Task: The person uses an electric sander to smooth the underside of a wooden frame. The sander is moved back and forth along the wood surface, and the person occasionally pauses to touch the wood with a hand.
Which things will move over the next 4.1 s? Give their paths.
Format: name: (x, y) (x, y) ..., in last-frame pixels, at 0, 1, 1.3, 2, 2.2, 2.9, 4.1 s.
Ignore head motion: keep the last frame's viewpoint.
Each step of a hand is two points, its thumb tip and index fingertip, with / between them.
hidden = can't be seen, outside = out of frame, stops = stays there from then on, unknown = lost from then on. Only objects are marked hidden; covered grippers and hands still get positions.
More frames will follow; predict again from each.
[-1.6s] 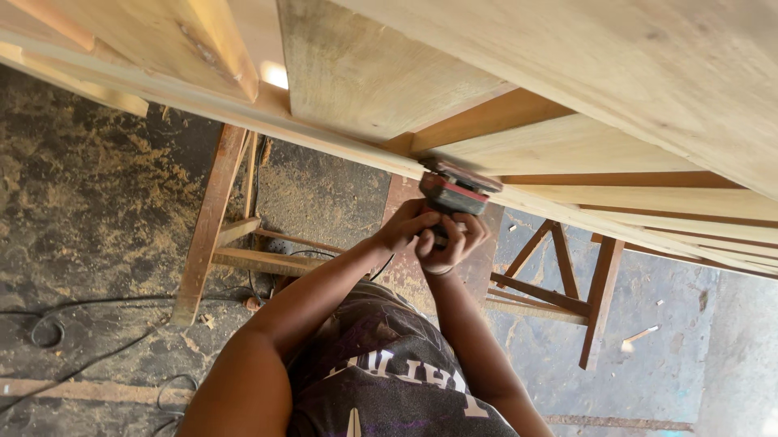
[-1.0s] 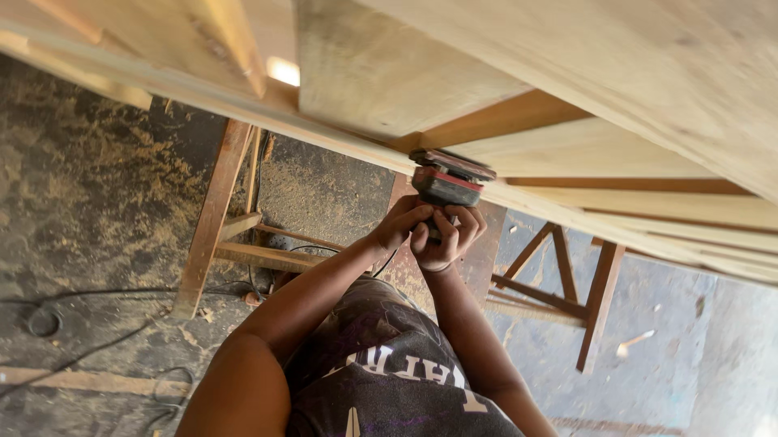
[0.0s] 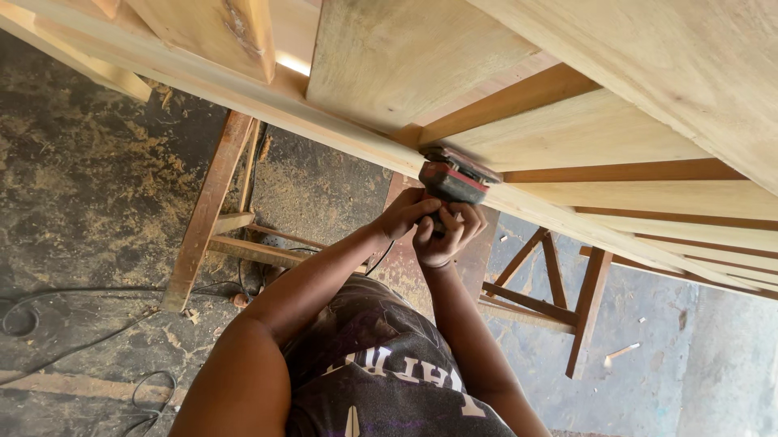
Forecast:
black and red electric palm sander: (453, 183) (485, 196) (471, 193) (472, 184) (469, 170) (462, 185) (522, 184)
left hand: (442, 202)/(451, 210) (473, 214)/(480, 223) (455, 210)/(464, 219) (414, 191)/(433, 201) (404, 180)/(429, 188) (412, 199)/(422, 202) (459, 197)/(481, 206)
right hand: (432, 216)/(446, 210) (473, 229)/(481, 224) (453, 223)/(463, 219) (483, 231)/(500, 227) (474, 232)/(496, 228) (470, 236)/(488, 230) (521, 244)/(543, 236)

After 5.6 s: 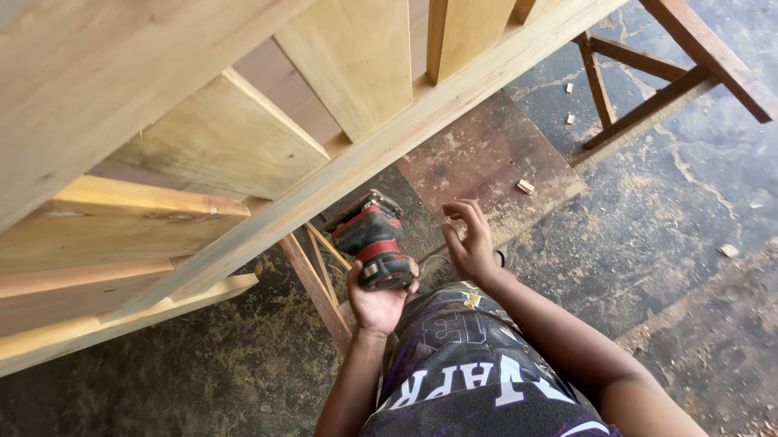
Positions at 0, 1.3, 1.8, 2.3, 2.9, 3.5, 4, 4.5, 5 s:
black and red electric palm sander: (371, 234) (345, 217) (307, 218) (315, 206) (300, 176) (288, 133) (275, 117) (312, 141) (345, 162)
left hand: (355, 261)/(393, 248) (351, 244)/(370, 228) (308, 248)/(329, 238) (324, 261)/(327, 225) (339, 229)/(321, 183) (342, 226)/(323, 144) (336, 205)/(317, 126) (360, 203)/(347, 151) (378, 201)/(371, 171)
right hand: (442, 224)/(439, 203) (374, 270)/(365, 210) (327, 278)/(324, 225) (340, 258)/(333, 219) (335, 231)/(330, 187) (336, 206)/(361, 122) (329, 189)/(358, 101) (349, 201)/(370, 131) (368, 207)/(381, 152)

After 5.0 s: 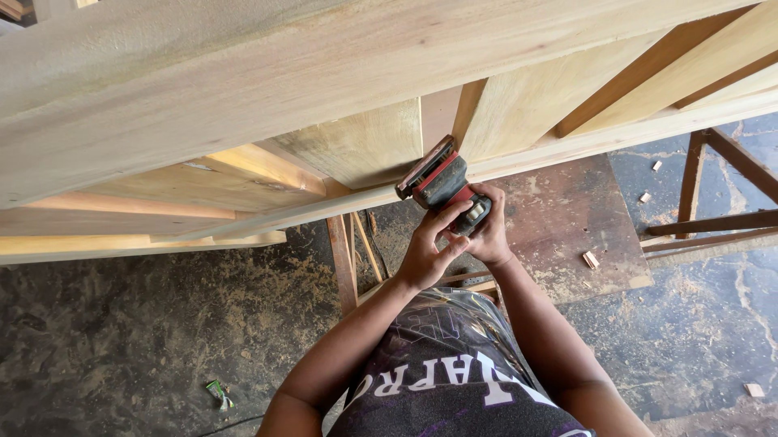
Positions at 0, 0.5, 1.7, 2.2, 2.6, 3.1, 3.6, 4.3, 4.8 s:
black and red electric palm sander: (442, 183) (453, 180) (392, 211) (452, 234) (434, 214) (381, 180) stops
left hand: (467, 240)/(467, 204) (486, 240)/(483, 199) (411, 265)/(407, 234) (448, 268)/(442, 230) (417, 269)/(420, 239) (392, 244)/(398, 209) (381, 250)/(393, 217) (442, 244)/(438, 227) (385, 247)/(392, 218)
right hand: (444, 233)/(478, 185) (456, 232)/(490, 179) (402, 264)/(413, 224) (420, 286)/(443, 251) (423, 287)/(441, 251) (390, 239)/(397, 204) (398, 247)/(393, 204) unknown

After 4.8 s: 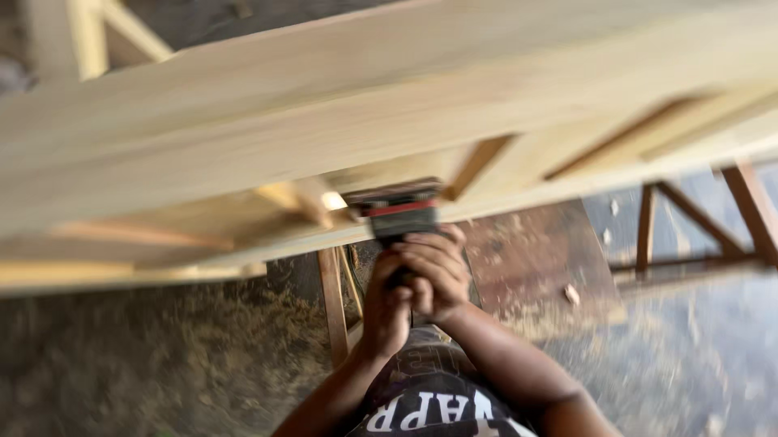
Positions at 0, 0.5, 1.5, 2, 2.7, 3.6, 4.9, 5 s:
black and red electric palm sander: (401, 218) (406, 208) (392, 194) (426, 188) (328, 207) (403, 190) (422, 194) (425, 192)
left hand: (400, 291)/(405, 261) (426, 288)/(411, 242) (420, 289)/(429, 264) (470, 280)/(477, 252) (336, 320)/(347, 277) (443, 284)/(450, 251) (446, 281)/(456, 256) (458, 282)/(465, 254)
right hand: (412, 282)/(401, 255) (434, 272)/(419, 245) (420, 278)/(399, 252) (471, 272)/(450, 243) (333, 294)/(329, 266) (434, 270)/(415, 246) (436, 274)/(432, 248) (442, 271)/(437, 244)

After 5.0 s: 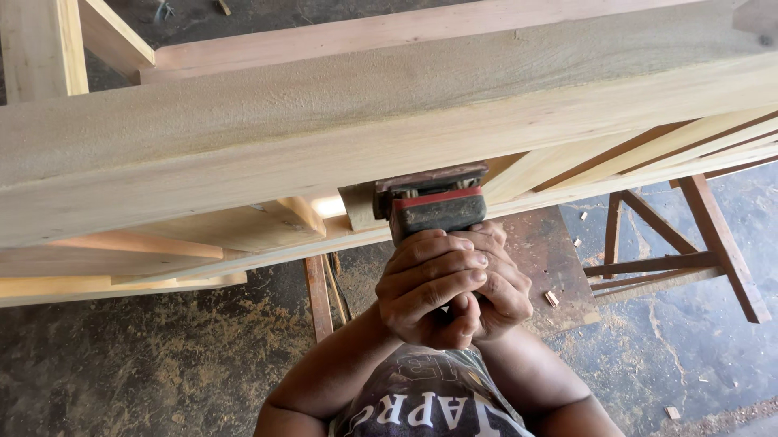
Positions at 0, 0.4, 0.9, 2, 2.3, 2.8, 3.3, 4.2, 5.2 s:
black and red electric palm sander: (436, 210) (455, 208) (420, 213) (364, 223) (376, 223) (439, 209) (407, 230) (398, 230) (381, 234)
left hand: (469, 300)/(477, 272) (502, 304)/(503, 264) (455, 296)/(462, 270) (389, 304)/(398, 282) (411, 302)/(418, 277) (485, 309)/(487, 274) (420, 296)/(436, 271) (411, 299)/(426, 279) (391, 299)/(409, 276)
right hand: (455, 289)/(447, 261) (485, 286)/(471, 254) (447, 287)/(434, 259) (382, 297)/(377, 268) (400, 296)/(390, 264) (481, 301)/(455, 261) (424, 289)/(414, 266) (411, 292)/(401, 269) (401, 294)/(391, 269)

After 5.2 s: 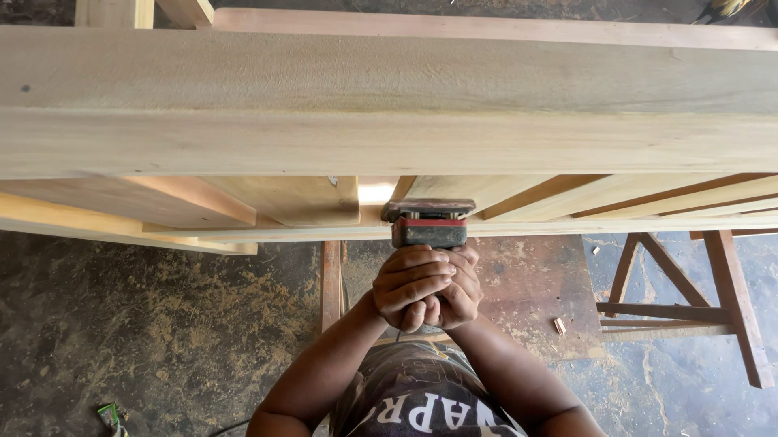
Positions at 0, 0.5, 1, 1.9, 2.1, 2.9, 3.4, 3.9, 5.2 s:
black and red electric palm sander: (429, 232) (468, 223) (480, 232) (496, 224) (480, 227) (445, 222) (431, 226) (406, 233) (455, 242)
left hand: (432, 298)/(453, 278) (485, 306)/(504, 292) (493, 297)/(511, 280) (499, 308)/(524, 286) (492, 301)/(516, 280) (435, 313)/(461, 291) (426, 303)/(449, 283) (383, 268)/(393, 257) (455, 261)/(460, 261)
right hand: (437, 295)/(429, 269) (483, 300)/(470, 274) (486, 295)/(481, 271) (506, 309)/(494, 280) (484, 296)/(474, 274) (448, 305)/(441, 278) (436, 297)/(426, 273) (395, 297)/(403, 274) (455, 271)/(486, 247)

